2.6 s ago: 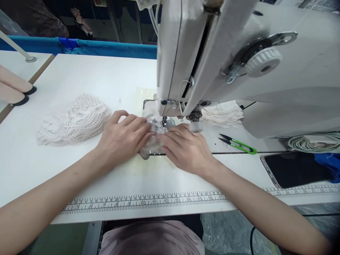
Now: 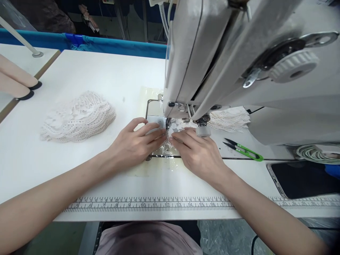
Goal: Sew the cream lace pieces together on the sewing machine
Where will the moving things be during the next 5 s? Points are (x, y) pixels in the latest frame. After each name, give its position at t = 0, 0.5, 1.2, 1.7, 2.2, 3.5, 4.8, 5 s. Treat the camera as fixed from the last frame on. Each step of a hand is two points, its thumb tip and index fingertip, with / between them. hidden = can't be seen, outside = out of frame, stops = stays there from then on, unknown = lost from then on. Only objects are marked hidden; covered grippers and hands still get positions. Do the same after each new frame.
cream lace piece: (174, 128) (174, 129) (173, 126) (173, 125) (174, 124) (173, 122) (131, 198) (111, 197)
left hand: (155, 139)/(167, 138) (155, 140)/(167, 138) (154, 134)/(165, 132) (153, 132)/(164, 130) (155, 133)/(166, 130) (157, 133)/(165, 127) (122, 179)/(131, 145) (111, 186)/(122, 171)
right hand: (182, 142)/(171, 140) (181, 142)/(171, 141) (179, 139)/(170, 136) (181, 139)/(170, 135) (183, 138)/(170, 132) (178, 136)/(174, 128) (149, 162)/(127, 166) (124, 174)/(113, 168)

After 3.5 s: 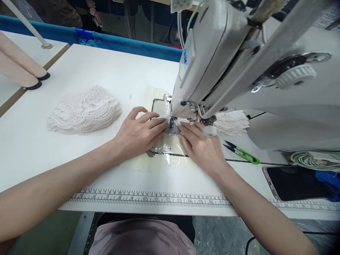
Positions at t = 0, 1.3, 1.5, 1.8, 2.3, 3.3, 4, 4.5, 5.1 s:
cream lace piece: (178, 121) (147, 174) (133, 172) (91, 147) (91, 110) (87, 105) stops
cream lace piece: hidden hidden hidden hidden hidden (225, 117) (220, 130) (186, 159) (184, 166)
left hand: (162, 131)/(170, 125) (132, 169)/(140, 139) (121, 176)/(129, 163) (52, 128)/(61, 137) (83, 87)/(88, 86) (137, 151)/(156, 141) (172, 161)/(181, 154) (173, 170)/(170, 169) (162, 165)/(166, 171)
right hand: (182, 135)/(178, 127) (158, 155)/(137, 158) (137, 164)/(126, 157) (107, 143)/(94, 138) (103, 105)/(103, 90) (245, 131)/(230, 124) (213, 147)/(203, 147) (179, 186)/(177, 178) outside

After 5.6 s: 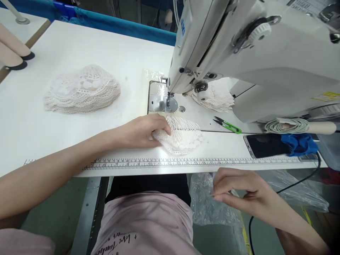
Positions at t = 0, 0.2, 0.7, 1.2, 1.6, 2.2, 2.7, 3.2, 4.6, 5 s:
cream lace piece: (179, 135) (178, 136) (160, 128) (170, 137) (164, 147) (162, 151) (163, 149) (166, 149) (155, 143) (164, 140)
left hand: (160, 141)/(169, 136) (161, 141)/(170, 135) (160, 135)/(164, 126) (164, 133)/(164, 133) (170, 139)/(164, 143) (169, 143)/(162, 145) (169, 144)/(160, 146) (168, 142)/(168, 145) (165, 130)/(162, 117) (163, 119)/(159, 123)
right hand: (215, 198)/(212, 203) (228, 204)/(217, 201) (162, 137)/(163, 139) (171, 130)/(172, 133) (179, 125)/(181, 130) (166, 145)/(161, 138) (196, 144)/(199, 148) (213, 193)/(201, 187) (165, 131)/(170, 135) (173, 125)/(170, 118)

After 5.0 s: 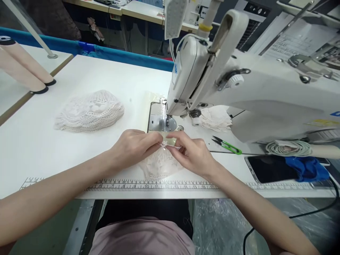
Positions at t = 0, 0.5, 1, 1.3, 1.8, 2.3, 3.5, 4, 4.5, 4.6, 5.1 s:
cream lace piece: (161, 161) (161, 159) (165, 167) (164, 170) (170, 154) (174, 151) (172, 144) (172, 143) (171, 138) (170, 137) (171, 130)
left hand: (160, 141)/(156, 145) (161, 141)/(158, 145) (162, 148)/(167, 149) (166, 154)/(167, 160) (161, 141)/(165, 140) (167, 150)/(170, 140) (169, 140)/(171, 129) (169, 139)/(170, 127) (167, 152)/(165, 143) (164, 151)/(162, 149) (165, 134)/(163, 136)
right hand: (170, 146)/(167, 139) (170, 147)/(168, 145) (171, 159)/(170, 159) (173, 152)/(172, 155) (168, 132)/(167, 135) (181, 132)/(182, 128) (181, 134)/(174, 125) (182, 133)/(174, 124) (177, 151)/(176, 147) (180, 149)/(178, 151) (180, 134)/(174, 134)

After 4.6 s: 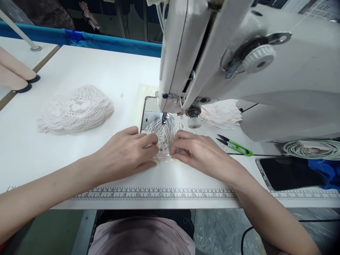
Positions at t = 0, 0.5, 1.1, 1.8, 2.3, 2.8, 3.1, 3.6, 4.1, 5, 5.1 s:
cream lace piece: (165, 139) (166, 130) (165, 135) (166, 130) (165, 125) (165, 124) (164, 127) (163, 125) (160, 118) (158, 113) (158, 113)
left hand: (157, 156)/(155, 152) (158, 135)/(157, 137) (157, 143)/(161, 144) (156, 141)/(166, 136) (158, 134)/(166, 126) (161, 125)/(162, 134) (159, 140)/(165, 138) (159, 143)/(166, 135) (160, 138)/(167, 130) (158, 142)/(164, 131) (158, 141)/(164, 130)
right hand: (176, 153)/(174, 154) (176, 135)/(169, 134) (173, 143)/(169, 146) (175, 140)/(167, 141) (177, 130)/(168, 130) (169, 127)/(166, 128) (171, 135)/(165, 136) (171, 135)/(166, 137) (172, 127)/(165, 128) (175, 135)/(164, 132) (175, 134)/(165, 130)

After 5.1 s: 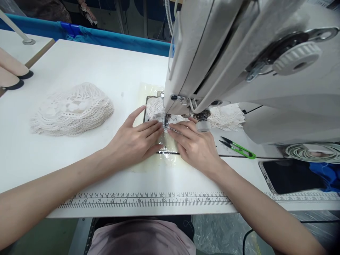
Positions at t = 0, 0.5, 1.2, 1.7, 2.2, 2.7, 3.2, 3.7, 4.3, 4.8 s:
cream lace piece: (160, 114) (158, 111) (159, 110) (157, 131) (164, 144) (166, 144) (167, 141) (165, 131) (166, 134) (165, 130)
left hand: (161, 144)/(167, 132) (164, 141)/(168, 131) (162, 139)/(168, 126) (155, 132)/(154, 124) (163, 144)/(167, 131) (165, 147)/(169, 132) (165, 145)/(169, 129) (160, 145)/(162, 144) (157, 144)/(170, 139) (159, 140)/(168, 133)
right hand: (178, 136)/(167, 132) (178, 133)/(168, 127) (179, 132)/(170, 125) (184, 133)/(171, 129) (176, 137)/(171, 133) (179, 136)/(172, 132) (179, 135)/(172, 125) (166, 154)/(169, 136) (181, 143)/(169, 143) (180, 139)/(168, 138)

